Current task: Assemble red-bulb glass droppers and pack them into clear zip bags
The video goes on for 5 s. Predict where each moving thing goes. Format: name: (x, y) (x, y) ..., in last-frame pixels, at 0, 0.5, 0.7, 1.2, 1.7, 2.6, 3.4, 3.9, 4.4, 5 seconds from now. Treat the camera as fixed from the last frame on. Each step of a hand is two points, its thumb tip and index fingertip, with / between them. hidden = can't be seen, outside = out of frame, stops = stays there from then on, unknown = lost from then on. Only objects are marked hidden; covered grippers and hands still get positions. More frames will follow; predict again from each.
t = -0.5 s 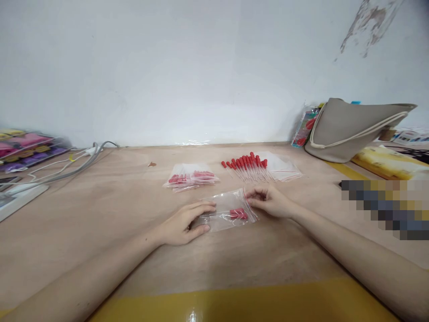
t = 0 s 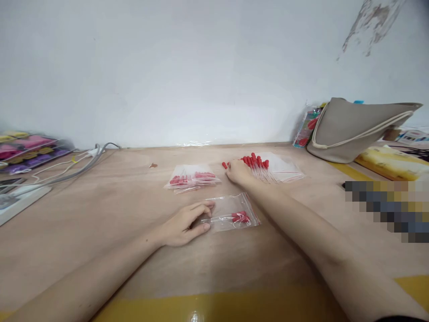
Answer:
red-bulb glass dropper: (229, 171) (252, 175) (266, 187) (248, 204) (242, 210) (236, 210) (230, 210) stops
red-bulb glass dropper: hidden (235, 171) (235, 171) (235, 171) (235, 171) (235, 171) (235, 171) (234, 170) (251, 173) (257, 189)
left hand: (209, 226)/(212, 221) (209, 229)/(220, 212) (209, 229)/(220, 211) (210, 229)/(220, 209) (209, 229)/(220, 209) (210, 229)/(220, 208) (210, 229)/(221, 210) (209, 229)/(220, 216) (209, 229)/(220, 210) (209, 229)/(218, 215)
right hand: (229, 171)/(229, 169) (249, 172)/(253, 152) (264, 184)/(272, 170) (258, 201)/(259, 197) (251, 210)/(254, 210) (248, 208)/(239, 189) (247, 201)/(242, 190) (234, 171)/(235, 169) (244, 169)/(249, 154) (254, 187)/(265, 179)

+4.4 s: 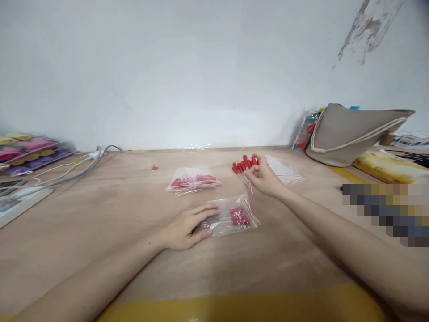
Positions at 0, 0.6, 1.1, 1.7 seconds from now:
red-bulb glass dropper: (251, 176) (257, 192) (242, 206) (232, 211)
right hand: (245, 172)/(249, 157) (254, 190)/(265, 183) (250, 208)/(254, 201) (242, 202)/(243, 201)

